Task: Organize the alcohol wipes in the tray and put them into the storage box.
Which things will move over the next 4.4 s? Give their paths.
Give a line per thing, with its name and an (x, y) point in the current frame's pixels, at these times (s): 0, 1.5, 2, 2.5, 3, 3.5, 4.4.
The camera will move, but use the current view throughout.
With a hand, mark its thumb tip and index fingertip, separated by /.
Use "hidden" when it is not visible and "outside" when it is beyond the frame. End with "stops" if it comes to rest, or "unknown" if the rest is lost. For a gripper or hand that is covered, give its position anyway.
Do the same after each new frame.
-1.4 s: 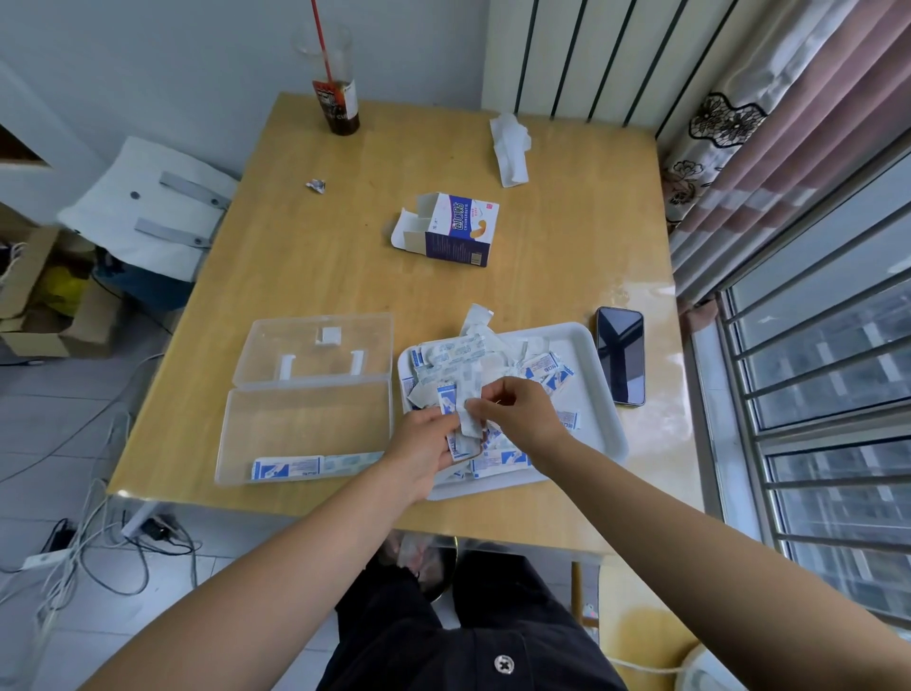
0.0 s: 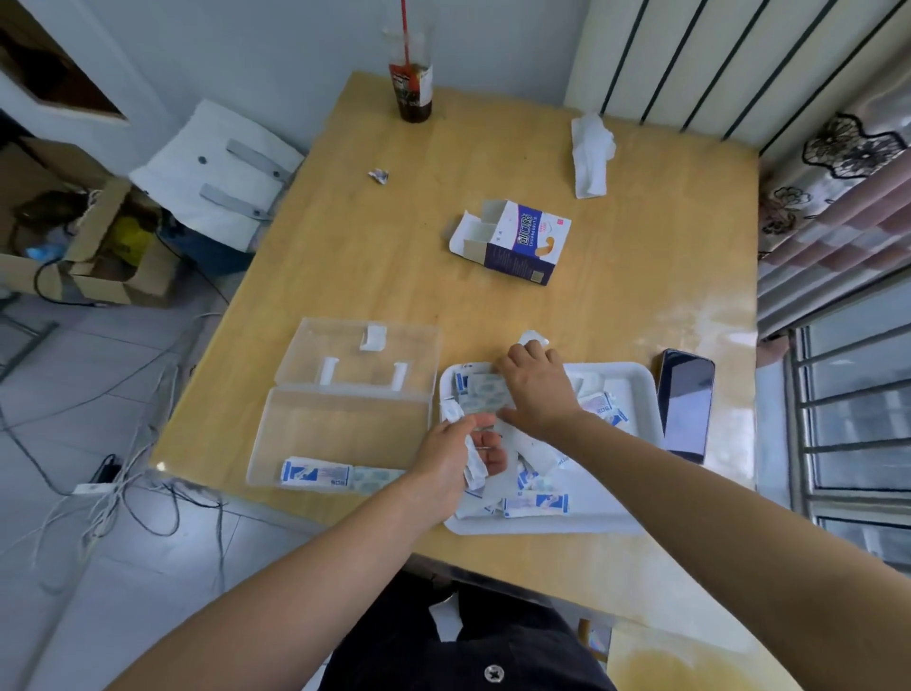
stack of pale green-printed wipe packets: (467, 447) (518, 467) (505, 482) (490, 479) (512, 496) (520, 503) (547, 521)
left hand: (480, 419)/(497, 423) (506, 424)/(524, 424) (510, 438)/(519, 433) (482, 440)/(499, 436) (488, 443)/(523, 440) (499, 436)/(529, 442) (520, 504)/(528, 493)
right hand: (495, 403)/(498, 362) (519, 433)/(520, 442) (509, 449)/(527, 453) (553, 421)/(564, 441) (519, 457)/(532, 442) (516, 478)/(517, 478) (562, 513)/(558, 509)

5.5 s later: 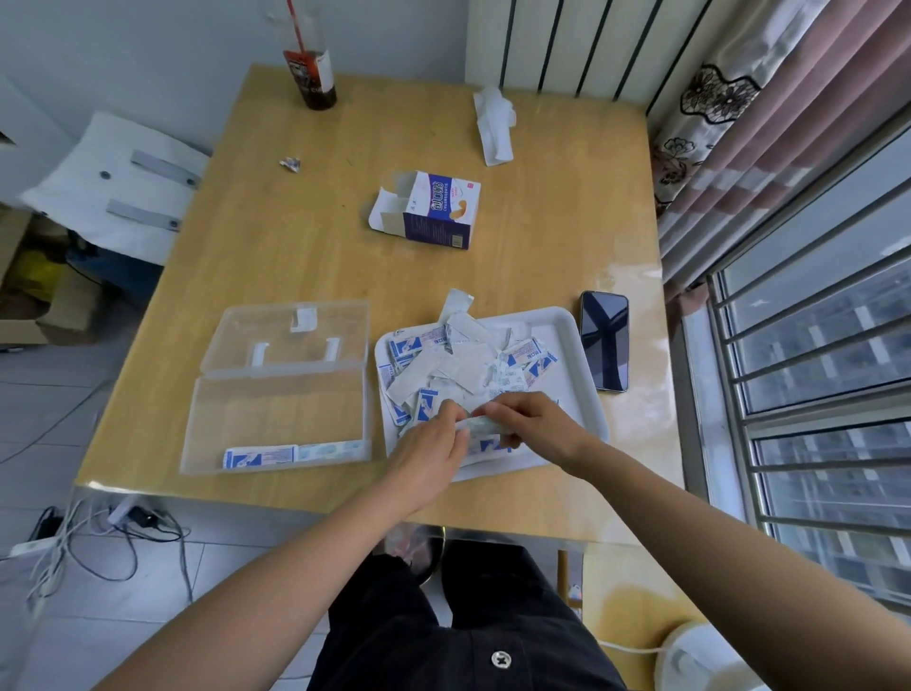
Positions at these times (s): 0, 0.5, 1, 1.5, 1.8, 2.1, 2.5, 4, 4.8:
stack of pale green-printed wipe packets: (480, 426) (393, 407) (300, 411) (317, 455) (316, 456) (325, 453) stops
stack of blue-and-white wipe packets: hidden hidden hidden hidden hidden hidden (402, 420) (443, 400) (439, 415)
left hand: (466, 422)/(464, 422) (372, 401)/(366, 424) (274, 409)/(282, 422) (266, 438)/(273, 445) (264, 441)/(265, 455) (261, 434)/(260, 448) (378, 404)/(394, 403) (447, 409)/(452, 412) (440, 419)/(438, 423)
right hand: (487, 405)/(476, 422) (405, 396)/(393, 404) (308, 394)/(297, 396) (335, 428)/(329, 420) (338, 431)/(331, 426) (308, 412)/(299, 406) (456, 408)/(463, 424) (479, 392)/(487, 394) (483, 400)/(507, 419)

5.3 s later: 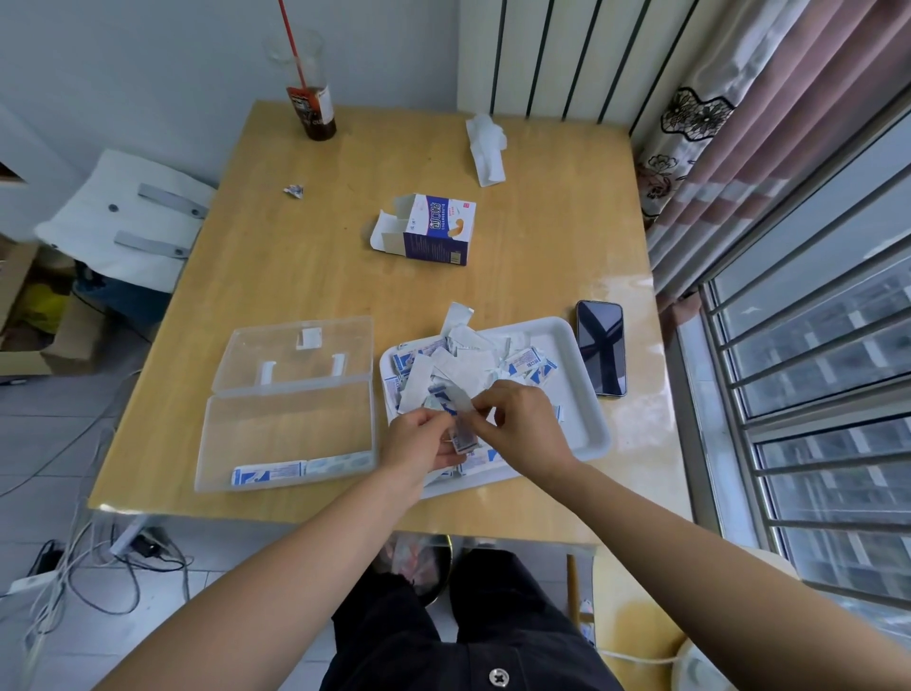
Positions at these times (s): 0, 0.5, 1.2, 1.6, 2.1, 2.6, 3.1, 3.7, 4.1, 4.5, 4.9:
stack of blue-and-white wipe packets: (454, 419) (458, 417) (425, 408) (471, 428) (476, 417) (431, 419) (423, 422) (452, 398) (454, 399) (453, 412) (457, 413)
left hand: (453, 421)/(456, 424) (456, 414)/(459, 416) (440, 426)/(432, 424) (482, 428)/(474, 419) (476, 411)/(476, 413) (435, 392)/(443, 391) (427, 399)/(434, 395) (442, 365)/(475, 370) (448, 373)/(482, 367) (455, 397)/(472, 386) (443, 395)/(460, 380)
right hand: (468, 410)/(471, 423) (458, 412)/(466, 416) (531, 419)/(537, 423) (502, 437)/(513, 441) (486, 420)/(493, 405) (449, 387)/(468, 349) (466, 384)/(475, 376) (457, 409)/(469, 395) (461, 409)/(475, 399) (482, 395)/(484, 400) (508, 375)/(515, 389)

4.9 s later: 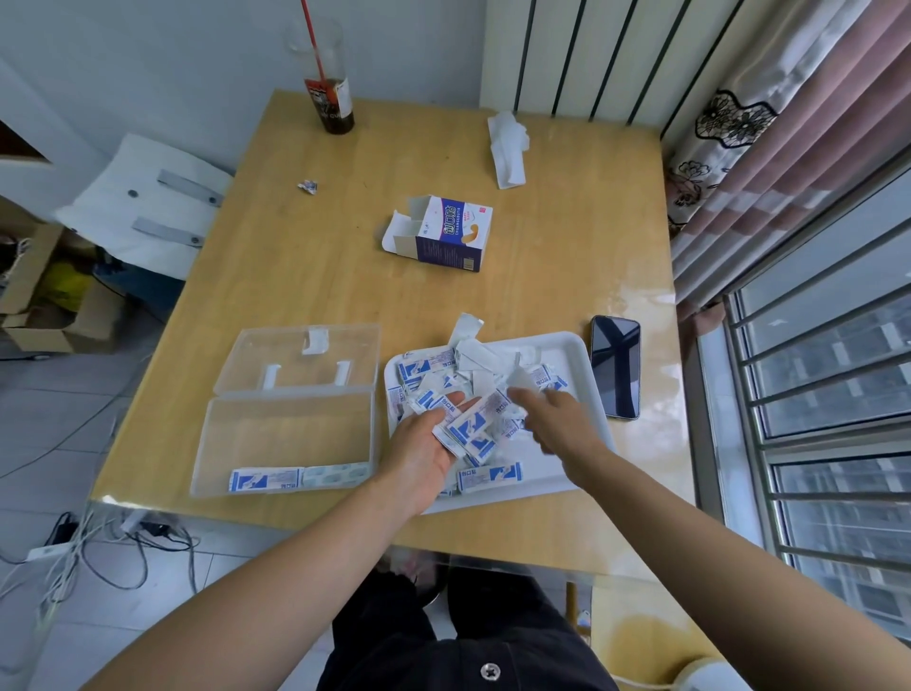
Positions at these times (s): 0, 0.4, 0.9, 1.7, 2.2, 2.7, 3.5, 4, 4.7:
stack of blue-and-white wipe packets: (458, 432) (458, 437) (459, 426) (457, 428) (543, 416) (500, 425) (480, 412) (438, 429) (451, 436)
left hand: (445, 412)/(464, 397) (460, 418)/(479, 406) (464, 400)/(487, 398) (470, 433)/(475, 438) (530, 421)/(529, 429) (497, 441)/(516, 445) (485, 419)/(501, 440) (431, 438)/(455, 447) (445, 443)/(468, 458)
right hand: (514, 395)/(520, 410) (489, 420)/(496, 418) (472, 420)/(489, 420) (497, 415)/(506, 422) (592, 415)/(596, 424) (554, 383)/(532, 406) (482, 439)/(500, 435) (490, 480)/(489, 454) (507, 447)/(510, 452)

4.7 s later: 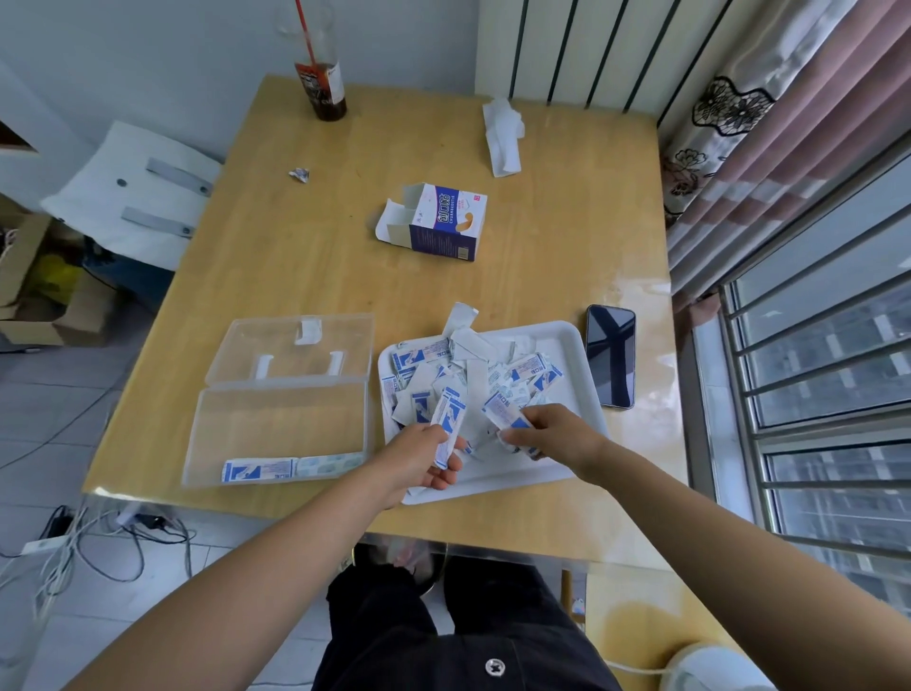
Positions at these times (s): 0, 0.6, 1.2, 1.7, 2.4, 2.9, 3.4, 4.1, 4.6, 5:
stack of blue-and-white wipe packets: (446, 426) (459, 421) (446, 414) (469, 429) (506, 462) (466, 426) (330, 433) (309, 418) (274, 443) (274, 445)
left hand: (439, 432)/(463, 447) (450, 425)/(470, 441) (435, 432)/(452, 448) (454, 440)/(467, 462) (483, 465)/(480, 456) (440, 429)/(440, 421) (296, 426)/(324, 428) (233, 417)/(216, 386) (200, 428)/(198, 420) (200, 433)/(198, 423)
right hand: (502, 436)/(504, 441) (495, 446)/(508, 441) (513, 431)/(509, 411) (554, 423)/(559, 397) (534, 460)/(526, 451) (482, 414)/(472, 418) (333, 440)/(313, 411) (307, 411)/(300, 403) (276, 436)/(270, 422) (277, 437)/(269, 429)

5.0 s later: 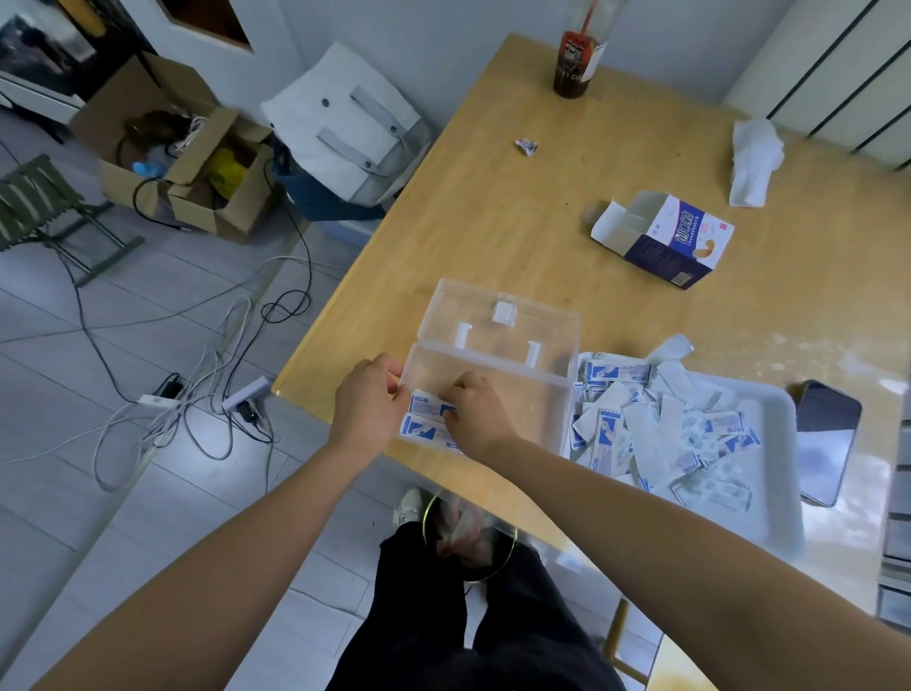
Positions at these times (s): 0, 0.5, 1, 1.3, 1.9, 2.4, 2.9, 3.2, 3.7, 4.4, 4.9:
stack of pale green-printed wipe packets: hidden hidden hidden (627, 428) (622, 451) (647, 452) (626, 450) (620, 455) (633, 482) (645, 494) (641, 493)
pale green-printed wipe packet: hidden hidden hidden hidden hidden hidden hidden hidden (716, 484) (737, 499) (716, 496)
left hand: (402, 381)/(399, 369) (551, 381)/(561, 380) (600, 427)/(596, 405) (608, 439)/(606, 424) (626, 446)/(634, 442) (619, 446)/(629, 439) (616, 423)/(642, 423) (619, 432)/(643, 437) (637, 462)/(659, 473) (648, 472)/(672, 480) (644, 471)/(668, 481)
right hand: (454, 405)/(443, 392) (630, 397)/(614, 398) (612, 436)/(641, 448) (647, 432)/(655, 448) (688, 435)/(708, 418) (669, 463)/(662, 449) (662, 451)/(662, 456) (707, 396)/(709, 383) (736, 490)/(727, 468) (726, 491)/(738, 477) (717, 503)/(721, 485)

